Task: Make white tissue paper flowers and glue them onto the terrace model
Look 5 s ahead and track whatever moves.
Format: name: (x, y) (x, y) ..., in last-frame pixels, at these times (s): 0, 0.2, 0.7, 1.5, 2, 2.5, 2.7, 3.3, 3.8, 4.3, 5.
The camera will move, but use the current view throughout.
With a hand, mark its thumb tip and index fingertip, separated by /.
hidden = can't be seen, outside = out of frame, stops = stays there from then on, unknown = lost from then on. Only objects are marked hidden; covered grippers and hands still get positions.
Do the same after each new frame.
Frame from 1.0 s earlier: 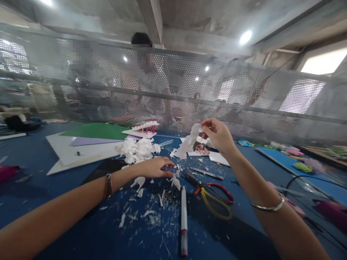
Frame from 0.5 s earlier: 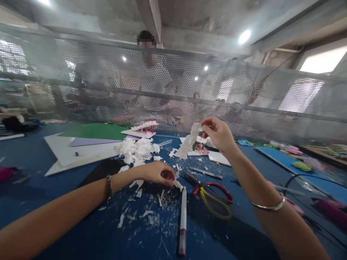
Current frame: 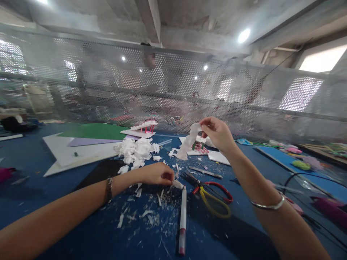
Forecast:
long white tissue paper strip: (189, 141) (187, 140) (189, 134) (173, 148) (150, 150) (129, 152) (150, 141) (167, 145) (178, 132) (184, 134) (177, 150)
small white tissue scrap: (177, 184) (172, 173) (144, 123) (138, 123) (140, 124) hidden hidden hidden hidden hidden hidden
left hand: (173, 186)/(173, 184) (168, 172)/(166, 172) (141, 125)/(139, 128) (137, 119)/(141, 122) (148, 128)/(145, 134) unknown
right hand: (202, 127)/(200, 126) (201, 127)/(200, 126) (197, 129)/(197, 129) (180, 133)/(180, 134) (138, 146)/(132, 143) (129, 161)/(128, 157) (148, 143)/(150, 145) (172, 143)/(172, 153) (195, 126)/(195, 133) (199, 124)/(194, 128) (181, 135)/(180, 144)

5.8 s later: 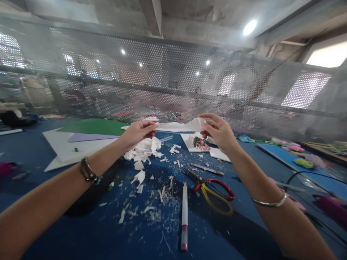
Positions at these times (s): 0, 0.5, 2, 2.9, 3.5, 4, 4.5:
long white tissue paper strip: (179, 127) (180, 140) (174, 159) (176, 141) (177, 139) (176, 142) (176, 142)
left hand: (158, 127)/(157, 130) (175, 145)/(174, 135) (174, 150)/(173, 154) (176, 141)/(173, 148) (182, 148)/(174, 151) (180, 146)/(171, 149) (180, 149)/(177, 154)
right hand: (201, 125)/(197, 121) (189, 142)/(183, 139) (179, 160)/(180, 163) (177, 148)/(177, 152) (177, 145)/(180, 147) (180, 144)/(179, 144) (181, 146)/(176, 149)

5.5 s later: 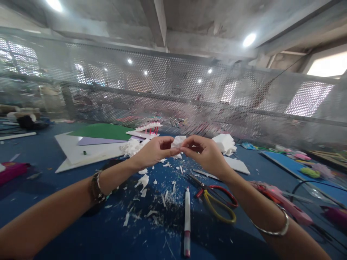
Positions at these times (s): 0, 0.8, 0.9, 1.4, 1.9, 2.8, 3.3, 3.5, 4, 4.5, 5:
left hand: (183, 150)/(171, 153) (183, 151)/(171, 154) (183, 149)/(172, 153) (184, 154)/(178, 154) (183, 154)/(179, 154) (179, 143)/(178, 146) (181, 144)/(180, 147) (181, 144)/(180, 148) (183, 147)/(185, 145) (182, 144)/(183, 146) (182, 146)/(181, 151)
right hand: (181, 149)/(182, 150) (181, 148)/(178, 147) (180, 148)/(177, 146) (182, 150)/(175, 147) (181, 149)/(177, 144) (179, 152)/(176, 149) (181, 150)/(179, 152) (182, 148)/(181, 151) (182, 146)/(185, 146) (182, 153)/(178, 148) (182, 150)/(181, 152)

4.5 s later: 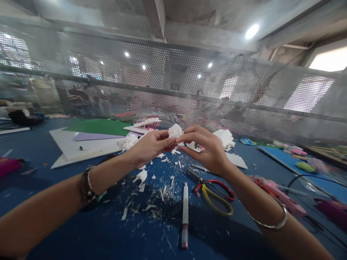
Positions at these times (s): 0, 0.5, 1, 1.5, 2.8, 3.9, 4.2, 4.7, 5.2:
long white tissue paper strip: (175, 133) (176, 135) (175, 132) (176, 131) (181, 170) (186, 162) (187, 159) (191, 163) (189, 161)
left hand: (180, 139)/(181, 141) (181, 140)/(179, 146) (182, 143)/(167, 151) (179, 137)/(177, 146) (183, 149)/(182, 141) (178, 140)/(177, 145) (176, 141)/(176, 143) (177, 142)/(178, 146) (179, 145)/(180, 146)
right hand: (180, 148)/(176, 143) (181, 145)/(180, 147) (184, 141)/(183, 143) (191, 136)/(186, 136) (179, 144)/(178, 147) (178, 144)/(175, 142) (177, 143)/(175, 143) (180, 145)/(177, 147) (179, 142)/(180, 145)

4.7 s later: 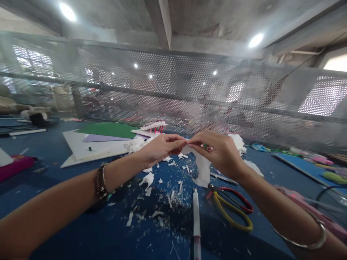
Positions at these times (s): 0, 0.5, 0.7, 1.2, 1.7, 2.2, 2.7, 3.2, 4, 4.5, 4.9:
long white tissue paper strip: (202, 165) (200, 162) (198, 163) (194, 163) (200, 160) (201, 165) (198, 162) (199, 161) (199, 164) (199, 164) (196, 166)
right hand: (190, 145)/(187, 147) (189, 142)/(189, 145) (189, 142)/(190, 145) (189, 140)/(194, 143) (189, 143)/(187, 143) (190, 142)/(188, 140) (189, 142)/(190, 144) (192, 144)/(188, 146) (190, 146)/(186, 144) (191, 145)/(189, 148) (191, 144)/(185, 145)

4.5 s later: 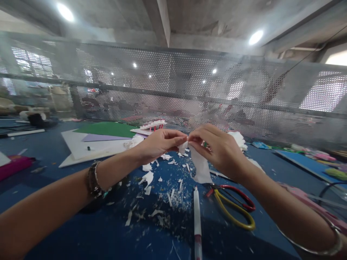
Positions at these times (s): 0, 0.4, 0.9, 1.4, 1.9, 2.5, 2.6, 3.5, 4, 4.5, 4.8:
long white tissue paper strip: (200, 161) (196, 163) (201, 162) (204, 160) (207, 158) (202, 164) (200, 163) (194, 159) (195, 156) (200, 155) (200, 159)
left hand: (188, 140)/(190, 144) (186, 137)/(189, 141) (187, 138)/(189, 143) (189, 141)/(191, 145) (189, 138)/(193, 140) (193, 140)/(190, 140) (194, 139)/(191, 140) (193, 135)/(196, 136) (190, 134)/(192, 135) (191, 137)/(194, 139) (192, 140)/(195, 140)
right hand: (190, 142)/(188, 145) (190, 140)/(185, 142) (189, 143)/(186, 141) (190, 141)/(191, 143) (191, 136)/(192, 137) (191, 140)/(195, 140) (191, 139)/(195, 140) (195, 138)/(197, 133) (192, 138)/(187, 138) (192, 138)/(190, 142) (192, 138)/(193, 141)

